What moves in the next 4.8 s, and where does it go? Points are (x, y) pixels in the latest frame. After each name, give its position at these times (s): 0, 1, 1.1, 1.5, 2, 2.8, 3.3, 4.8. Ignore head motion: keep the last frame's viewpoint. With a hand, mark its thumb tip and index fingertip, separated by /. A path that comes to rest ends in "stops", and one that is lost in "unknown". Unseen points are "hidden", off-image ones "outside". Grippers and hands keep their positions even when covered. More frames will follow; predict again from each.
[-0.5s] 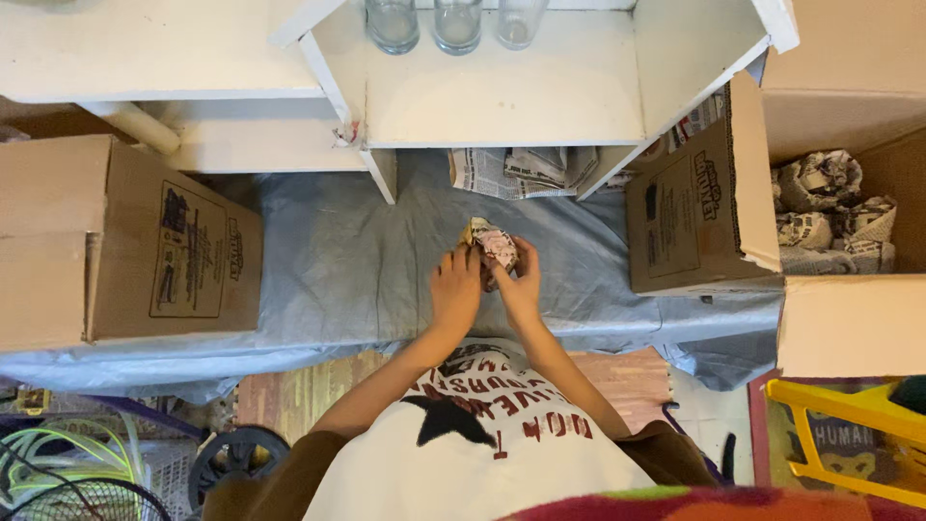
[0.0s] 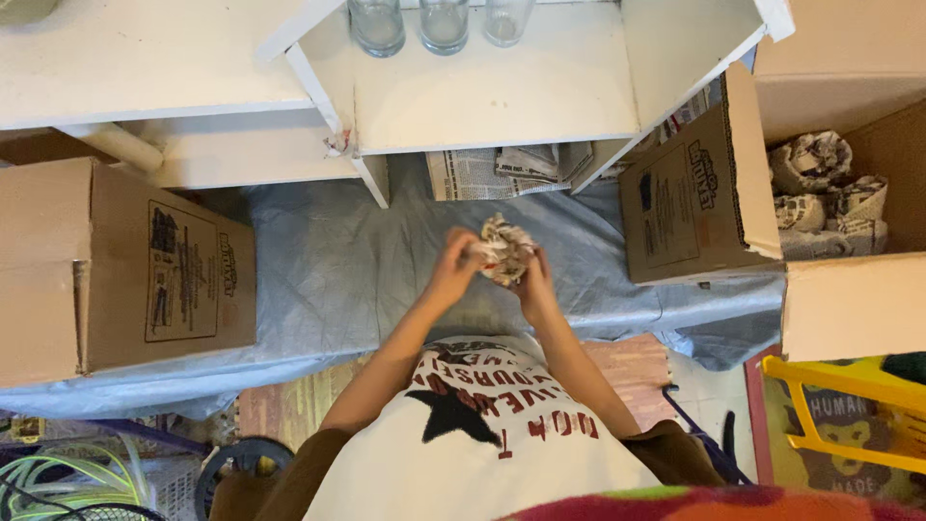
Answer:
crumpled newspaper sheet: (503, 252) (459, 260) (454, 253) (477, 243) (480, 247) (474, 255) (460, 265) (425, 266)
blue patterned mug: hidden hidden hidden hidden hidden hidden (473, 264) (429, 191)
left hand: (485, 256)/(480, 250) (457, 258)/(451, 244) (448, 247)/(443, 232) (462, 255)/(439, 237) (462, 272)/(463, 257) (425, 260)/(402, 241) (442, 276)/(434, 276) (403, 300)/(366, 263)
right hand: (524, 253)/(519, 241) (483, 256)/(482, 250) (486, 252)/(486, 248) (499, 254)/(494, 250) (490, 263)/(494, 271) (535, 271)/(560, 258) (490, 268)/(497, 244) (460, 197)/(446, 177)

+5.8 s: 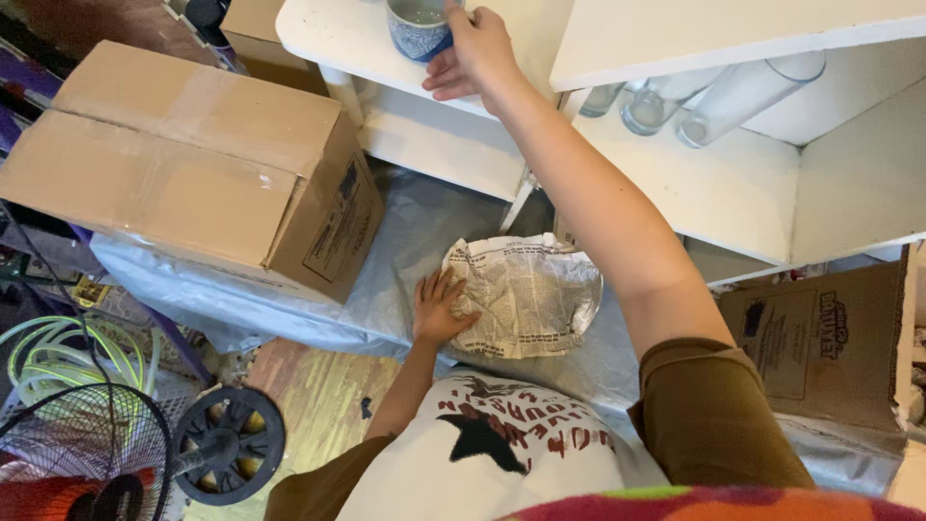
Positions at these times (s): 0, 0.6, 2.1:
crumpled newspaper sheet: (521, 297) (519, 299) (555, 321)
blue patterned mug: (420, 26) (421, 60) (421, 60)
left hand: (479, 316)/(463, 279) (477, 320)/(462, 284) (514, 313)/(507, 302)
right hand: outside/(458, 27) (471, 276)/(474, 259) (591, 334)/(598, 327)

